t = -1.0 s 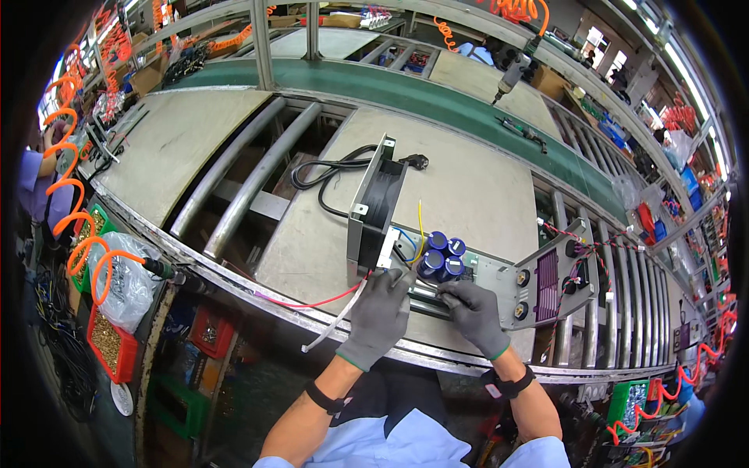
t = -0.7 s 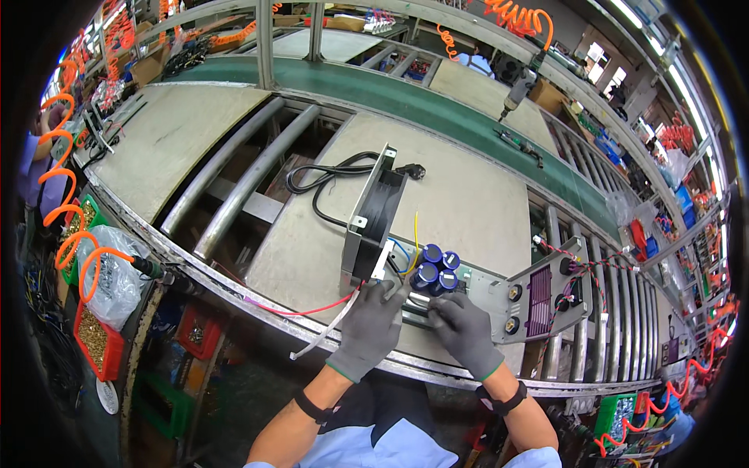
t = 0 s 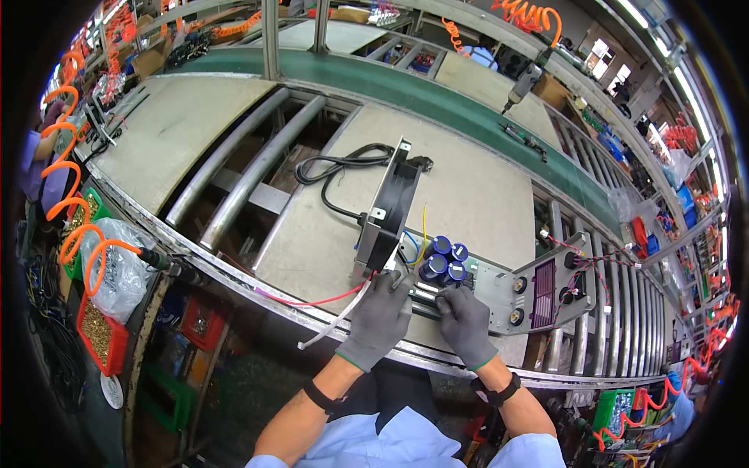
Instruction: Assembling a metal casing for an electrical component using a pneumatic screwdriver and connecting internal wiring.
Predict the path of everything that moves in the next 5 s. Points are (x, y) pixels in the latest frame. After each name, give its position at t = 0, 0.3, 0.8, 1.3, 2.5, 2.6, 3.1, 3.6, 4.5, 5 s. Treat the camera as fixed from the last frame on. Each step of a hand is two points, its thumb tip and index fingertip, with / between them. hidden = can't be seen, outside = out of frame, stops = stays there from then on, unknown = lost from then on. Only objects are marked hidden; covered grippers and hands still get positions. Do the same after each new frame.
white cable with connector: (338, 318) (338, 318) (357, 302) (381, 327) (435, 245) (438, 245) (444, 249) stops
red wire with connector: (316, 303) (316, 303) (316, 303) (316, 303) (316, 303) (316, 303) (316, 303) (316, 303) (316, 303) (341, 311)
left hand: (406, 302)/(412, 277) (407, 299)/(414, 275) (352, 316)/(348, 293) (380, 336)/(370, 343) (411, 310)/(413, 292) (411, 311)/(414, 291) (410, 312)/(413, 293) (408, 312)/(412, 292) (405, 313)/(408, 294) (330, 329)/(322, 325)
right hand: (442, 300)/(443, 298) (444, 298)/(447, 295) (420, 340)/(425, 326) (399, 360)/(388, 366) (449, 291)/(448, 301) (447, 293)/(448, 303) (450, 290)/(450, 300) (448, 290)/(447, 300) (442, 293)/(452, 306) (439, 307)/(450, 309)

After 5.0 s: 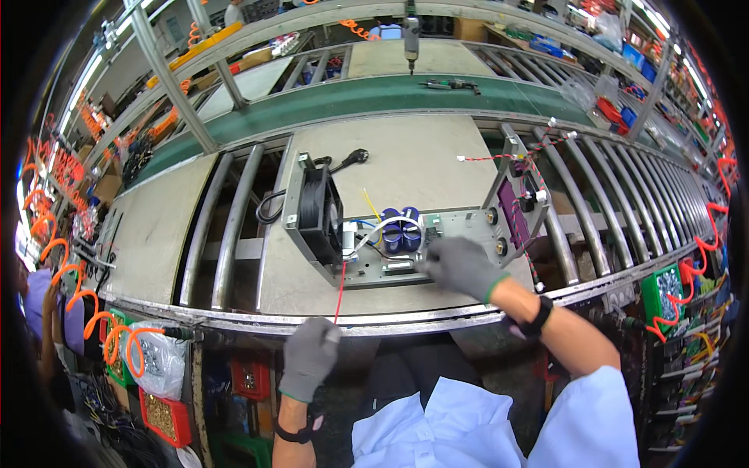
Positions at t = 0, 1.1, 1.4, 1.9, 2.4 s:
red wire with connector: (338, 310) (405, 285) (405, 273) (398, 243) (403, 251)
left hand: (336, 329)/(329, 328) (412, 293)/(417, 305) (418, 285)/(423, 294) (405, 286)/(401, 272) (410, 287)/(407, 274)
right hand: (420, 270)/(435, 267) (438, 320)/(436, 332) (430, 315)/(431, 325) (447, 240)/(447, 238) (457, 244)/(458, 238)

